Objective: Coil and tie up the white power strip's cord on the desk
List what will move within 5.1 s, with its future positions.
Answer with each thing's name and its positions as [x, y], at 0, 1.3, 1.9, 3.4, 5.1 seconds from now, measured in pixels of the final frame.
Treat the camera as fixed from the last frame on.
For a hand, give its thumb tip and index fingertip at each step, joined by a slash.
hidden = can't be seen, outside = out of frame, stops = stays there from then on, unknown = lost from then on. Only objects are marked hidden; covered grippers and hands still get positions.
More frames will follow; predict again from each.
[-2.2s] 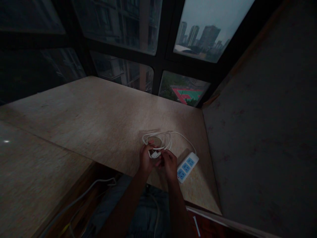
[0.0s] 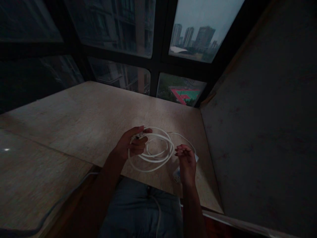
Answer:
white power strip with cord: [161, 149] [168, 156] [170, 155] [167, 157] hidden
left hand: [144, 128]/[149, 131] [150, 142]/[154, 150] [153, 146]/[154, 145] [141, 146]/[151, 145] unknown
right hand: [179, 152]/[181, 147] [173, 152]/[176, 147] [182, 148]/[180, 150] [171, 158]/[172, 159] [162, 149]/[155, 138]

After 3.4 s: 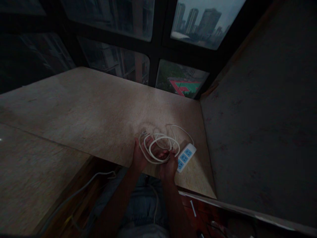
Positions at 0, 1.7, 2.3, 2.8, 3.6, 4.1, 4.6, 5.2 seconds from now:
white power strip with cord: [166, 148] hidden [156, 153] [156, 149] [155, 152] [157, 152] [158, 149] [157, 152]
right hand: [170, 149]/[171, 150] [161, 140]/[154, 129] [144, 137]/[138, 137] [143, 126]/[141, 123] [156, 144]/[157, 144] [158, 149]/[160, 146] [160, 144]/[165, 142] [161, 151]/[160, 149]

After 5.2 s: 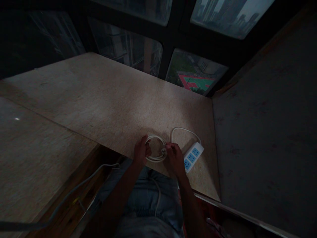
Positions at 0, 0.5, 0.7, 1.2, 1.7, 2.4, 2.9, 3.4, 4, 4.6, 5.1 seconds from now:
white power strip with cord: [163, 148] [165, 146] [163, 145] [156, 142] [153, 143] [153, 148] [159, 144] [166, 136] [169, 134] stops
left hand: [148, 135]/[149, 142] [153, 131]/[152, 137] [154, 129]/[153, 135] [148, 125]/[146, 130] [143, 127]/[142, 133] [149, 135]/[145, 141] [164, 126]/[159, 138] [157, 123]/[159, 130] [153, 144]/[155, 143] [156, 144]/[155, 135] [160, 132]/[151, 125]
right hand: [167, 147]/[167, 145] [175, 139]/[177, 128] [177, 137]/[178, 130] [188, 145]/[198, 137] [193, 143]/[191, 135] [171, 127]/[166, 118] [155, 138]/[154, 133] [173, 134]/[171, 136] [179, 139]/[175, 141] [179, 143]/[175, 147] unknown

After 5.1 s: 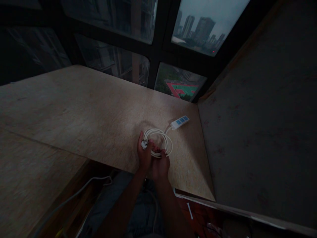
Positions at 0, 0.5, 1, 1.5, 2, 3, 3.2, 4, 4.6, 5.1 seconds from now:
white power strip with cord: [162, 139] [161, 139] [158, 150] [160, 150] [162, 151] [162, 147] [165, 147] [193, 155] stops
left hand: [153, 140]/[144, 134] [148, 133]/[145, 132] [146, 143]/[147, 141] [158, 143]/[157, 143] [166, 146]/[162, 144] [149, 153]/[148, 150] [154, 151]/[155, 151] [183, 156]/[183, 156] [147, 142]/[149, 141] [150, 144]/[152, 143]

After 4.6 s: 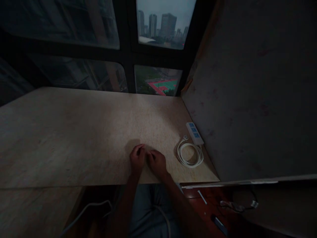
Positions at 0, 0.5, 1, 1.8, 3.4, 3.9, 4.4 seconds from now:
white power strip with cord: [192, 147] [192, 147] [192, 147] [192, 147] [192, 147] [190, 145] [185, 146]
left hand: [143, 148]/[145, 146] [146, 150]/[148, 147] [146, 149]/[148, 147] [146, 149]/[149, 147] [147, 150]/[149, 147] [168, 154]/[167, 148] [173, 152]/[173, 147]
right hand: [149, 153]/[147, 158] [148, 157]/[147, 161] [148, 157]/[147, 161] [148, 157]/[147, 162] [162, 166]/[158, 167] [196, 151]/[199, 140] [189, 148]/[193, 139]

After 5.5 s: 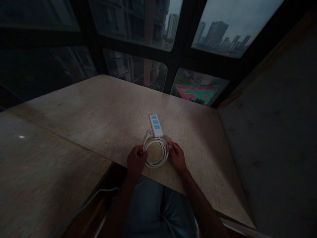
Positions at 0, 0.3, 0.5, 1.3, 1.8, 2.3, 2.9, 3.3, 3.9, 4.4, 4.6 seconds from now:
white power strip with cord: [156, 143] [161, 142] [165, 141] [157, 142] [159, 142] [164, 139] [156, 134] [155, 136] [160, 142] [162, 147] [161, 150]
left hand: [145, 151]/[144, 146] [154, 149]/[151, 143] [164, 150]/[157, 140] [148, 152]/[139, 145] [150, 152]/[146, 150] [145, 149]/[145, 148] [101, 141]/[103, 142] [124, 134]/[136, 131] [158, 143]/[151, 146] [148, 146]/[148, 141] [146, 156]/[149, 146]
right hand: [170, 146]/[167, 144] [173, 147]/[172, 138] [177, 147]/[178, 136] [162, 157]/[162, 143] [155, 168]/[154, 160] [194, 146]/[188, 147] [204, 148]/[199, 147] [183, 162]/[185, 155] [194, 170]/[191, 170] [261, 168]/[252, 163] [264, 168]/[249, 160]

